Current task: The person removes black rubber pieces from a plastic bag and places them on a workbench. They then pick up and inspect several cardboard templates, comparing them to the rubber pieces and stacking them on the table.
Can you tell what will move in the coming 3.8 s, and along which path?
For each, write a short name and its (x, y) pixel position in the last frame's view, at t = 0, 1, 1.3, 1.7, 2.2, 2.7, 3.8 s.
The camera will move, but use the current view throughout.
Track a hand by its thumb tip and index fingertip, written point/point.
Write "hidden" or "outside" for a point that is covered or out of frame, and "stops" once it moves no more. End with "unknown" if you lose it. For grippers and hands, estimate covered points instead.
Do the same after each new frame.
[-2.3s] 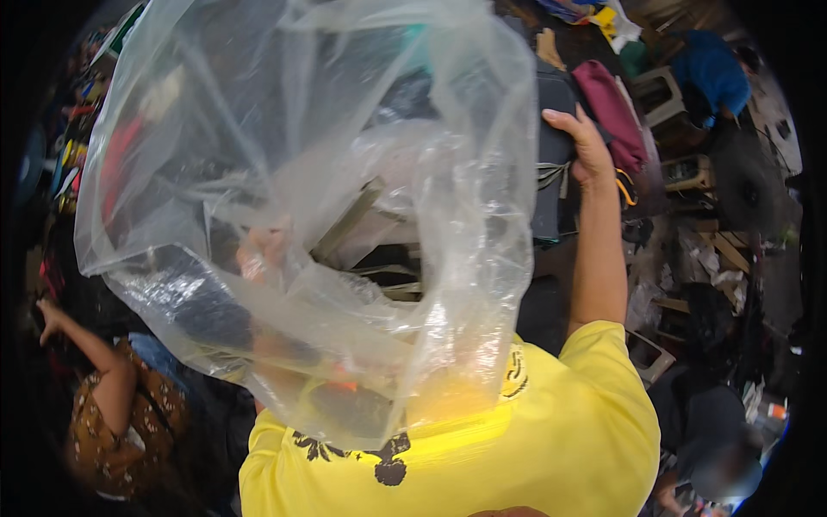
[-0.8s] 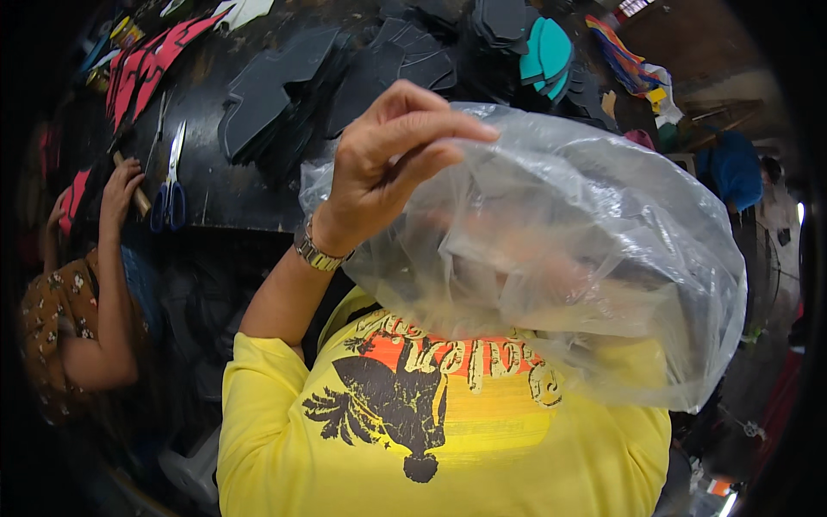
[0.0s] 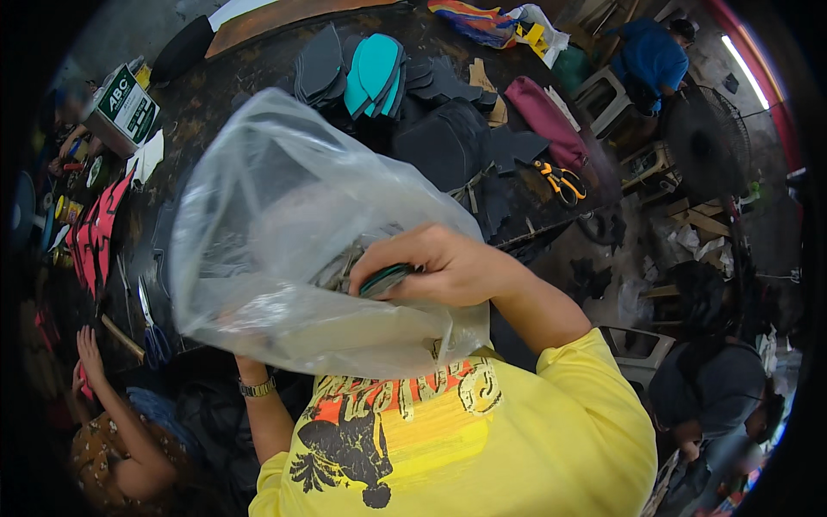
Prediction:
clear plastic bag: (323, 246) (299, 216) (299, 216) (299, 216) (299, 216) (299, 216) (308, 285)
black T-shaped rubber pieces with teal backing: (388, 278) (395, 237) (359, 221) (324, 286) (319, 288) (326, 264) hidden
olive green tie string: (339, 269) (335, 217) (396, 204) (360, 232) (343, 235) (326, 217) hidden
left hand: (257, 303)/(253, 285) (366, 340)/(357, 295) (335, 286)/(325, 250) (305, 286)/(298, 272) (306, 289)/(293, 274) (303, 279)/(276, 243) (319, 266)/(316, 256)
right hand: (382, 293)/(354, 278) (391, 245)/(379, 225) (418, 202)/(412, 187) (416, 204)/(395, 208) (383, 233)/(393, 150) (356, 280)/(335, 228) (396, 268)/(367, 258)

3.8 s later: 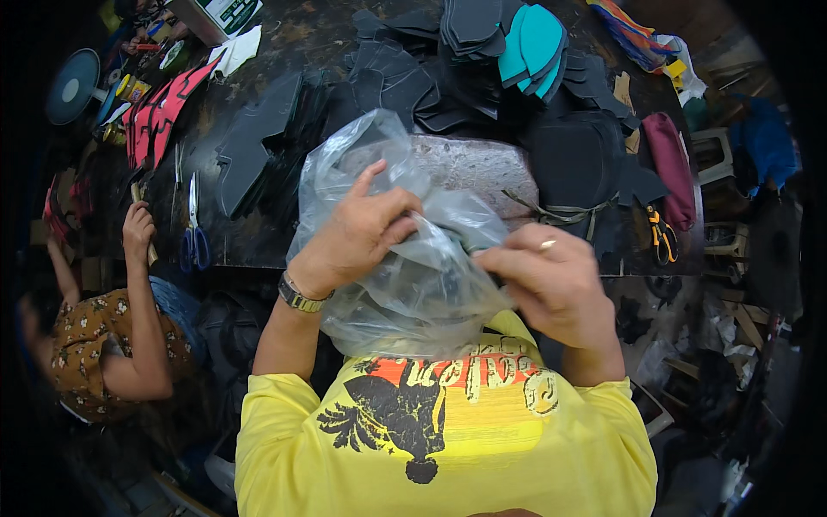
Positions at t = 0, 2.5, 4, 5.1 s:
clear plastic bag: (394, 246) (735, 444) (581, 321) (581, 321)

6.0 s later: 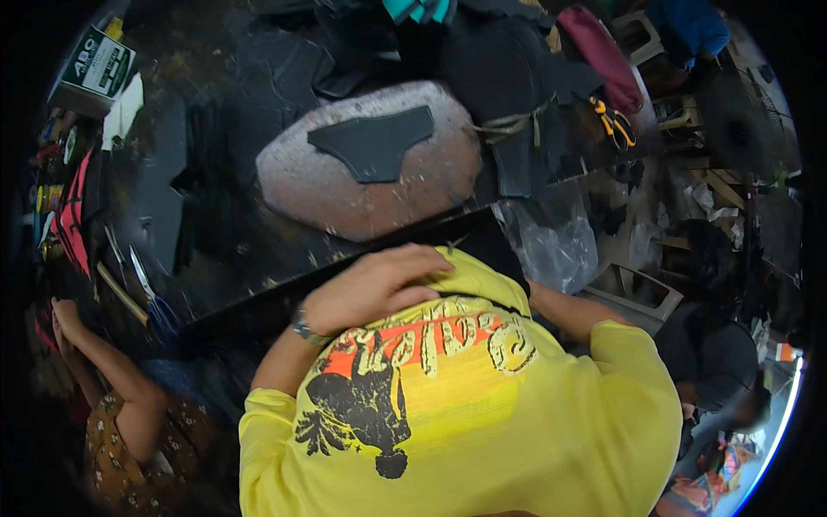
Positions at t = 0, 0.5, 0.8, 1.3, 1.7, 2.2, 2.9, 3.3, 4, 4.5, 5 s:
black T-shaped rubber pieces with teal backing: (372, 143) (372, 143) (369, 147) (370, 209) (374, 213) (378, 219) (379, 222) (382, 224) (387, 226) (370, 215) (368, 140)
left hand: (434, 294)/(446, 265) (330, 207)/(326, 193) (321, 142)/(304, 134) (318, 187)/(312, 171) (331, 200)/(316, 169) (338, 206)/(319, 168) (342, 216)/(323, 172) (343, 219)/(327, 177) (346, 218)/(336, 171) (341, 205)/(314, 168) (336, 126)/(336, 81)
right hand: (486, 269)/(477, 273) (513, 265)/(514, 259) (454, 243)/(445, 221) (371, 183)/(373, 182) (375, 189)/(375, 188) (374, 195)/(378, 189) (375, 202)/(378, 194) (377, 202)/(379, 194) (382, 202)/(382, 196) (380, 204)/(380, 193) (388, 147)/(384, 126)

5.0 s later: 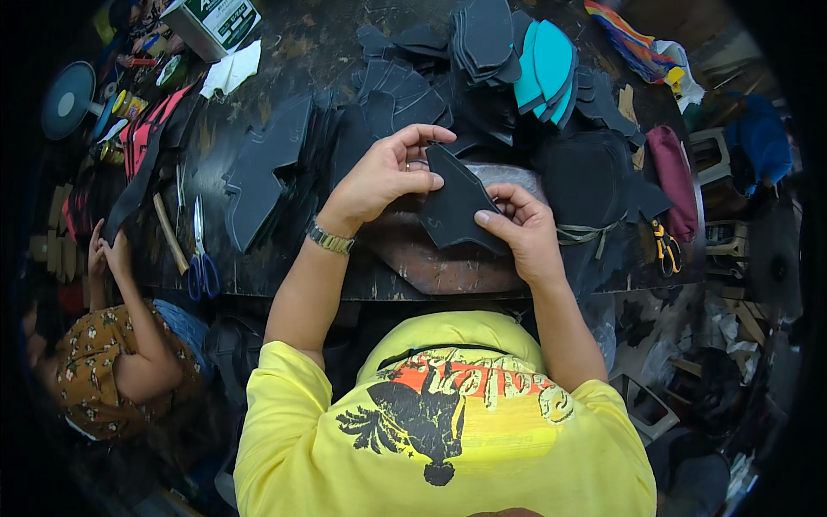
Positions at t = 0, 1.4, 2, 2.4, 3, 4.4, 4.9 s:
black T-shaped rubber pieces with teal backing: (459, 203) (461, 209) (463, 209) (486, 189) (494, 195) (487, 228) (479, 209)
left hand: (440, 183)/(452, 142) (449, 178)/(459, 163) (450, 177)/(457, 152) (446, 168)/(450, 138) (457, 186)/(463, 157) (462, 214)/(491, 204) (453, 213)/(460, 191)
right hand: (476, 218)/(478, 198) (484, 215)/(484, 198) (484, 218)/(486, 199) (518, 211)/(522, 176) (513, 207)/(503, 207) (524, 200)/(513, 200) (507, 219)/(510, 202)

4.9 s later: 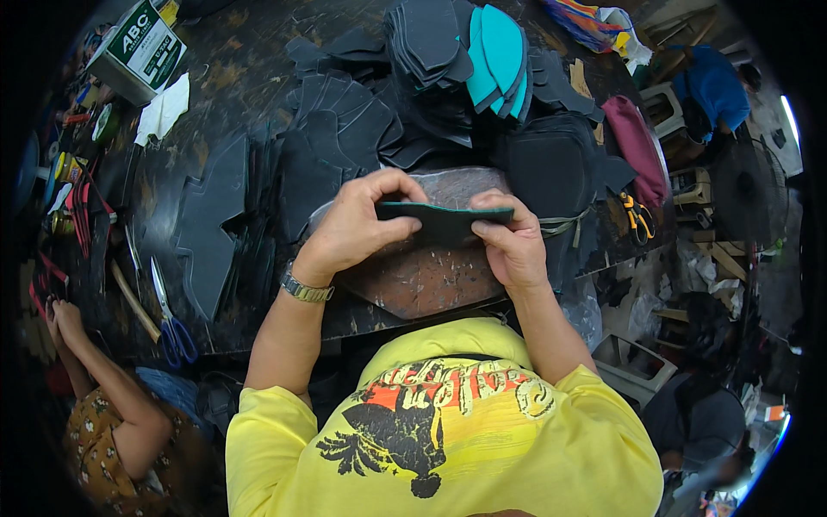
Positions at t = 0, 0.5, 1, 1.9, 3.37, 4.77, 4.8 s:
left hand: (419, 230)/(423, 206) (413, 204)/(404, 187) (399, 181)/(417, 154) (413, 190)/(415, 155) (388, 219)/(373, 174) (355, 243)/(341, 206) (355, 243)/(341, 206)
right hand: (477, 225)/(478, 207) (472, 233)/(475, 220) (488, 205)/(488, 166) (476, 224)/(474, 207) (680, 323)/(681, 332) (637, 410)/(633, 422) (636, 410)/(632, 422)

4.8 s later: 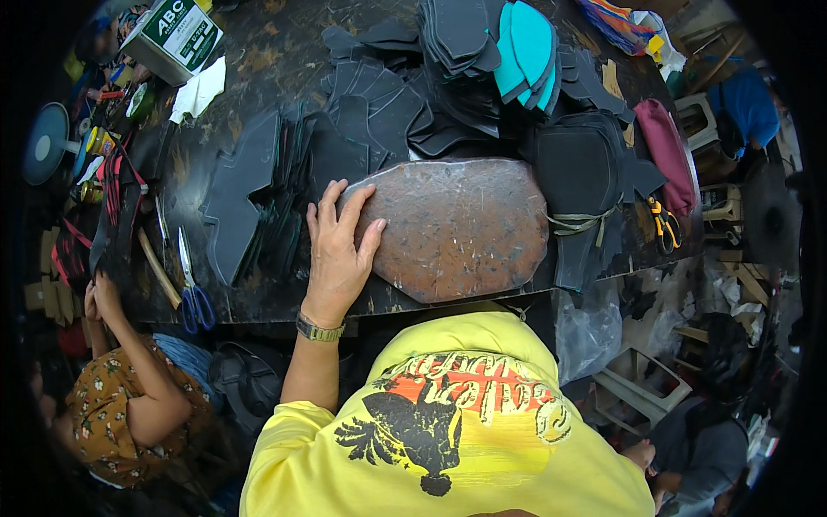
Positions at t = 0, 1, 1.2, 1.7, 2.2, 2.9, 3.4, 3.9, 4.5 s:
left hand: (380, 225)/(368, 188) (367, 178)/(362, 145) (361, 161)/(352, 138) (364, 159)/(357, 138) (360, 154)/(356, 132) (368, 154)/(366, 133) (381, 112)/(340, 78) (383, 105)/(338, 77) (367, 124)/(334, 80)
right hand: (646, 428)/(640, 440) (634, 433)/(629, 446) (628, 436)/(628, 445) (626, 447)/(625, 452) (634, 461)/(632, 459) (630, 460)/(634, 465) (631, 432)/(634, 436) (631, 426)/(635, 430) (629, 434)/(633, 437)

